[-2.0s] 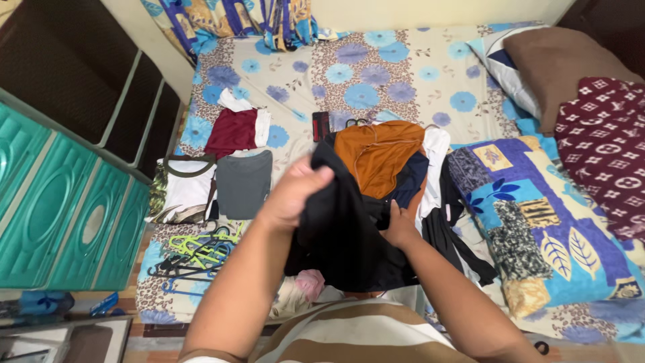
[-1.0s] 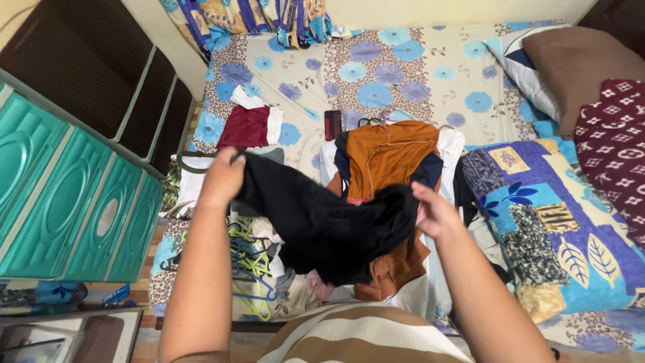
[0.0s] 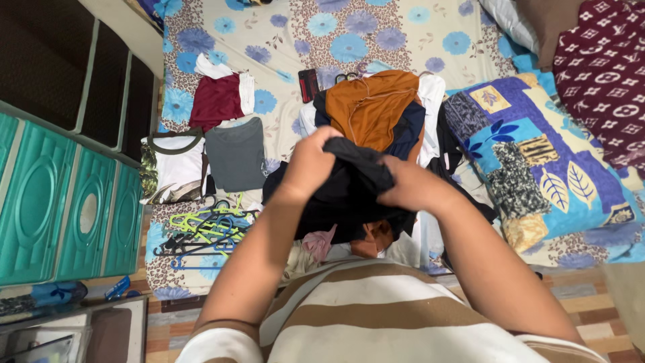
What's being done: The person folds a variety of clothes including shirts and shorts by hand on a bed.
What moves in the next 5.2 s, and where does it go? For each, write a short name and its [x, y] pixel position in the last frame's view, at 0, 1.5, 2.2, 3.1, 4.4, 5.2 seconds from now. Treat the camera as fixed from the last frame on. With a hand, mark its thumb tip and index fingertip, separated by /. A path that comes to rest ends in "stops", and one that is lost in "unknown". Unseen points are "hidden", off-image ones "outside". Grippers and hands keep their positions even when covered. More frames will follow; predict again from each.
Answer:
black shorts: [348, 192] [351, 178] [330, 167] [337, 165] [363, 169] [366, 182]
left hand: [332, 154]/[342, 142] [341, 135]/[361, 117] [265, 120]/[306, 108] [222, 140]/[254, 133] [292, 186]/[305, 177] [297, 171]/[305, 155]
right hand: [378, 193]/[373, 176] [350, 185]/[338, 179] [390, 140]/[361, 130] [443, 141]/[423, 136] [486, 125]/[480, 114] [452, 147]/[453, 140]

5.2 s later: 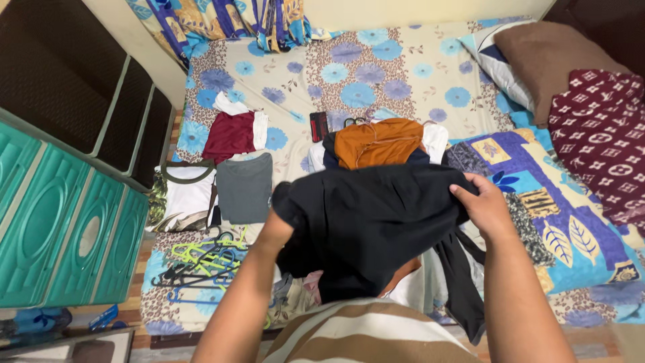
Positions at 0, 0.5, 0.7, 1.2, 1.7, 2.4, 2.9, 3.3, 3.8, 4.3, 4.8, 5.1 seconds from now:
black shorts: [368, 217] [362, 224] [358, 254] [355, 249] [361, 243] [380, 238] [366, 247] [354, 212] [340, 204] [344, 199] [343, 184] [355, 204]
left hand: [303, 202]/[311, 188] [318, 176]/[320, 171] [365, 189]/[363, 181] [363, 191]/[351, 180] [346, 215]/[344, 196] [328, 206]/[323, 188] [354, 211]/[358, 199] [281, 178]/[282, 152] [232, 157]/[239, 151] [251, 160]/[240, 157] [189, 152]/[199, 141] [201, 165]/[211, 158]
right hand: [451, 187]/[452, 181] [423, 180]/[431, 170] [364, 221]/[366, 184] [369, 207]/[364, 182] [393, 200]/[389, 197] [427, 182]/[416, 184] [375, 212]/[376, 190] [430, 196]/[432, 174] [426, 177]/[435, 170] [440, 170]/[459, 149] [478, 164]/[465, 155] [477, 185]/[465, 181]

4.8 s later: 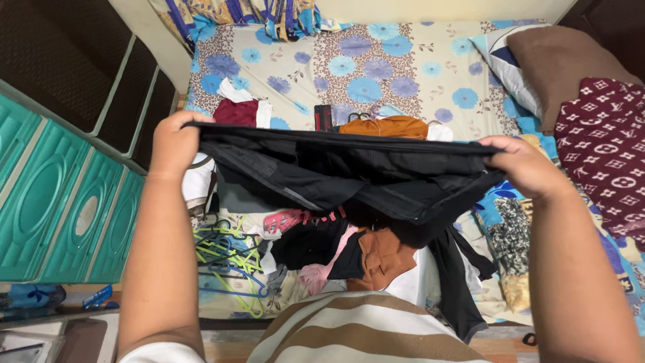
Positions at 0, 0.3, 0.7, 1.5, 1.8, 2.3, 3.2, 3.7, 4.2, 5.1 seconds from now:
black shorts: [348, 173] [358, 194] [355, 160] [354, 193] [353, 204] [351, 171] [368, 168] [371, 194] [356, 221] [349, 219]
left hand: [194, 131]/[205, 120] [205, 145]/[216, 139] [210, 102]/[223, 88] [220, 196]/[226, 168] [199, 182]/[202, 177] [315, 142]/[320, 141] [343, 108]/[343, 87] [334, 233]/[338, 222] [332, 227]/[326, 214] [312, 226]/[313, 227]
right hand: [485, 161]/[473, 152] [483, 182]/[471, 178] [536, 105]/[534, 64] [500, 187]/[476, 168] [512, 204]/[498, 187] [372, 150]/[383, 141] [421, 126]/[426, 117] [417, 245]/[403, 227] [392, 228]/[390, 218] [378, 229]/[379, 234]

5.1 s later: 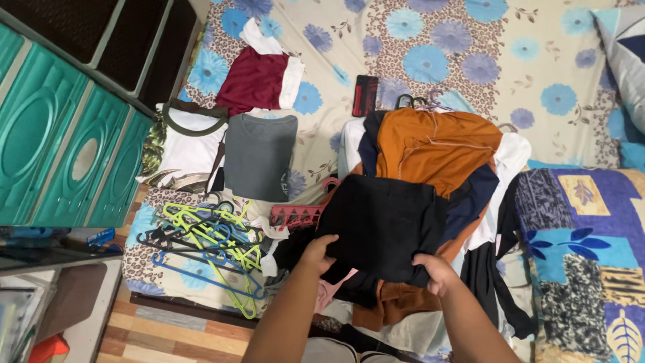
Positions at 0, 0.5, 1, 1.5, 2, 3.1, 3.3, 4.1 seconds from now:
black shorts: [381, 227] [355, 249] [312, 290] [273, 259] [235, 204] [261, 81] stops
pink clip hangers with socks: [305, 216] [305, 216] [305, 216] [305, 216] [305, 216] [305, 216] [305, 216] [320, 234]
left hand: [335, 236]/[336, 232] [322, 268]/[329, 257] [251, 326]/[266, 312] [208, 275]/[223, 264] [159, 195]/[183, 193] [219, 207]/[234, 206] [231, 210]/[247, 210] [323, 295]/[333, 296]
right hand: [416, 259]/[415, 261] [393, 246]/[380, 254] [342, 321]/[328, 311] [287, 275]/[285, 275] [226, 224]/[224, 218] [230, 171]/[226, 171] [266, 216]/[260, 215] [365, 257]/[375, 250]

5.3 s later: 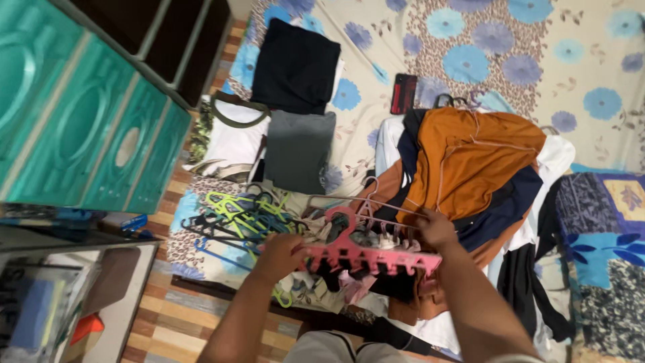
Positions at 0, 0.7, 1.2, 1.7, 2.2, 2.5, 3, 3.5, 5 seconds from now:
pink clip hangers with socks: [358, 257] [360, 255] [433, 266] outside outside outside stops
orange shorts: [469, 156] [469, 156] [469, 156] [469, 156] [469, 156] [469, 156] [469, 156] [471, 171] [552, 334]
dark grey garment with logo: hidden hidden hidden [378, 255] [378, 255] [378, 255] [378, 255] [378, 255] [423, 219]
left hand: [310, 254]/[298, 254] [315, 242]/[304, 229] [426, 260]/[417, 239] outside outside [539, 342]/[538, 339] [452, 265]/[448, 263] [440, 223]/[438, 224] [499, 295]/[474, 273]
right hand: [416, 218]/[419, 209] [406, 252]/[412, 258] [491, 359]/[519, 347] outside outside [607, 337]/[601, 330] [527, 294]/[519, 284] [485, 282]/[478, 277] [631, 314]/[636, 295]

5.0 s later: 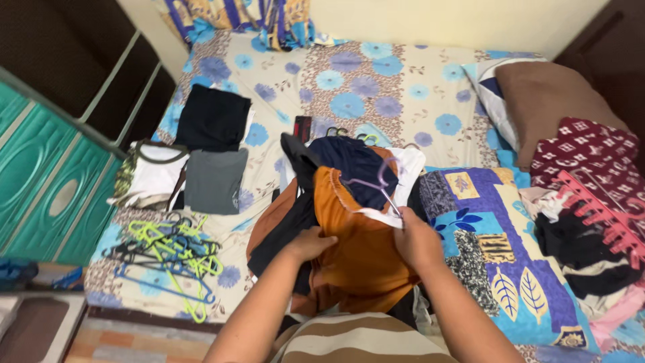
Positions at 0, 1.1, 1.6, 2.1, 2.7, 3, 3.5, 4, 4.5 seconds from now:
orange shorts: [358, 252] [329, 241] [338, 242] [338, 255] [344, 267] [344, 263] [341, 261] [340, 259] [317, 258]
purple plastic hanger: [383, 197] [328, 258] [327, 262] [337, 264] [350, 249] [356, 232] [342, 194] [238, 206] [156, 225]
dark grey garment with logo: [297, 207] [302, 198] [304, 200] [291, 203] [281, 227] stops
left hand: [334, 239]/[325, 233] [310, 241]/[304, 231] [323, 237]/[313, 228] [366, 202]/[362, 202] [331, 248]/[319, 254] [305, 245]/[300, 238] [330, 224]/[323, 190] [196, 213]/[206, 198] [177, 235]/[150, 214]
right hand: [396, 226]/[398, 213] [367, 269]/[357, 257] [369, 271]/[359, 263] [368, 278]/[361, 264] [391, 261]/[387, 249] [396, 244]/[389, 232] [379, 230]/[367, 216] [376, 216]/[366, 215] [334, 229]/[325, 232]

